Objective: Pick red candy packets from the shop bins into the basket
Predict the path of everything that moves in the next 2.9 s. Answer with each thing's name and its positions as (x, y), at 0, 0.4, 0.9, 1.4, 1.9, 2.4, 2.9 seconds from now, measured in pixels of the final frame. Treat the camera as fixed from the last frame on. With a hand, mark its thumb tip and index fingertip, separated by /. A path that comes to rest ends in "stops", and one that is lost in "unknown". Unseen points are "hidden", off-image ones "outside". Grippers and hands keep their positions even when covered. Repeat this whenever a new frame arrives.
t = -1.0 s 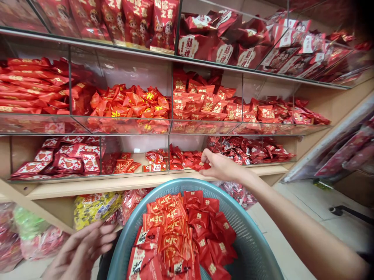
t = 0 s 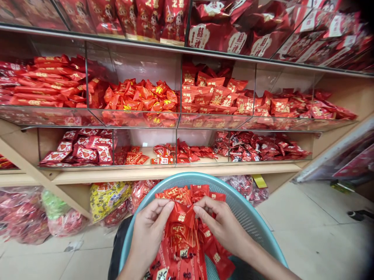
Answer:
red candy packet with gold emblem: (182, 217) (182, 218) (180, 205) (196, 237) (196, 187) (222, 210) (228, 218)
left hand: (174, 206)/(176, 209) (171, 206)/(171, 213) (167, 200)/(167, 206) (193, 226)/(194, 228) (194, 182)/(187, 183) (191, 189)/(186, 180) (159, 192)/(158, 183)
right hand: (197, 208)/(196, 218) (199, 210)/(199, 220) (189, 212)/(187, 216) (193, 217)/(194, 224) (196, 197)/(196, 176) (216, 221)/(213, 205) (215, 250)/(214, 240)

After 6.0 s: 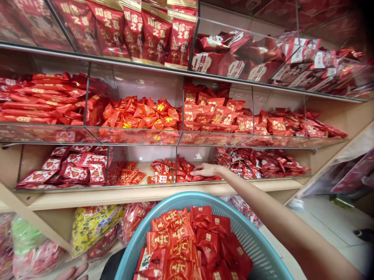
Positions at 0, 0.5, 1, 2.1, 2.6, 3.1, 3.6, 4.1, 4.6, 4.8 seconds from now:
red candy packet with gold emblem: hidden (184, 165) (188, 191) (193, 241) (210, 228) (222, 255) (232, 277) (222, 268) (212, 244) (212, 244)
right hand: (191, 172)/(193, 173) (182, 171)/(186, 166) (187, 197)/(188, 188) (210, 226)/(209, 235) (225, 227)/(224, 233) (237, 254)/(242, 264) (245, 271)/outside (238, 261)/(241, 275) (228, 213)/(234, 224) (205, 176)/(208, 169)

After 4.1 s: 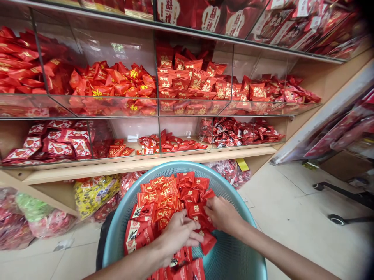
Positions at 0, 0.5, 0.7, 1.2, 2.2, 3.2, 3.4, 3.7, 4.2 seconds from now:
red candy packet with gold emblem: (197, 211) (188, 195) (188, 195) (188, 195) hidden hidden hidden hidden hidden
red candy packet with gold emblem: hidden hidden hidden hidden (172, 191) (177, 196) (187, 177) (197, 182) (196, 187)
left hand: (197, 221)/(187, 211) (198, 224)/(184, 199) (191, 224)/(180, 195) (176, 222)/(172, 198) (164, 185)/(167, 183) (162, 189)/(164, 195) (157, 181)/(159, 177) (128, 186)/(131, 178) (105, 192)/(108, 183)
right hand: (210, 205)/(211, 214) (203, 172)/(208, 180) (185, 145)/(189, 140) (178, 149)/(183, 139) (181, 197)/(184, 171) (191, 187)/(190, 196) (199, 171)/(200, 179) (206, 175)/(209, 184) (195, 182)/(198, 190)

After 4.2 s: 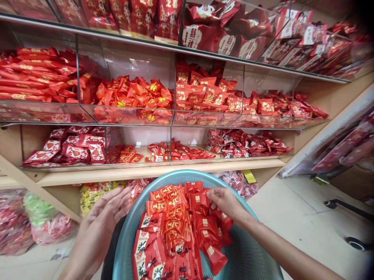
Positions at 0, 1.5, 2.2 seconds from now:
red candy packet with gold emblem: hidden (198, 150) (184, 192)
left hand: (122, 197)/(123, 188) (108, 207)/(113, 198) (178, 189)/(175, 194)
right hand: (206, 191)/(209, 201) (197, 156)/(197, 141) (191, 197)/(188, 186)

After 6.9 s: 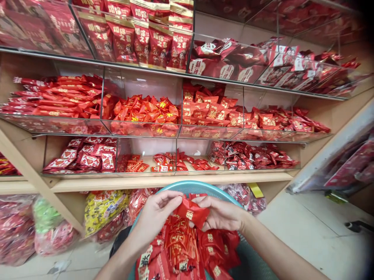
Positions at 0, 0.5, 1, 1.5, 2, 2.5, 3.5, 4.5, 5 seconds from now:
teal plastic basket: (200, 249) (200, 249) (200, 249) (200, 249) (200, 249) (200, 249) (200, 249) (200, 249) outside
red candy packet with gold emblem: (192, 212) (190, 214) (193, 212) (192, 216) (208, 185) (240, 197) (207, 193) (214, 199) hidden
left hand: (181, 198)/(184, 198) (181, 201)/(182, 208) (182, 210)/(183, 218) (181, 213)/(180, 224) (202, 194)/(203, 196) (151, 201)/(154, 198) (129, 215)/(132, 210) (129, 227)/(130, 216) outside
right hand: (197, 205)/(188, 208) (203, 210)/(205, 228) (205, 208)/(204, 226) (201, 231)/(205, 247) (213, 188)/(205, 188) (234, 197)/(232, 196) (211, 200)/(211, 193) (273, 248)/(274, 226) outside/(290, 276)

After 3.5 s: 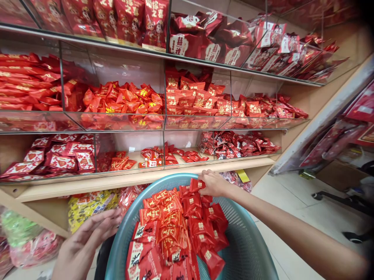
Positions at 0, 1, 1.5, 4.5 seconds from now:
teal plastic basket: (191, 243) (191, 243) outside (222, 248)
red candy packet with gold emblem: (197, 185) (204, 190) hidden hidden
left hand: (111, 220)/(117, 212) (113, 232)/(115, 219) (230, 279)/(232, 277) unknown
right hand: (201, 192)/(201, 184) (259, 230)/(259, 209) outside/(273, 253) (252, 207)/(237, 188)

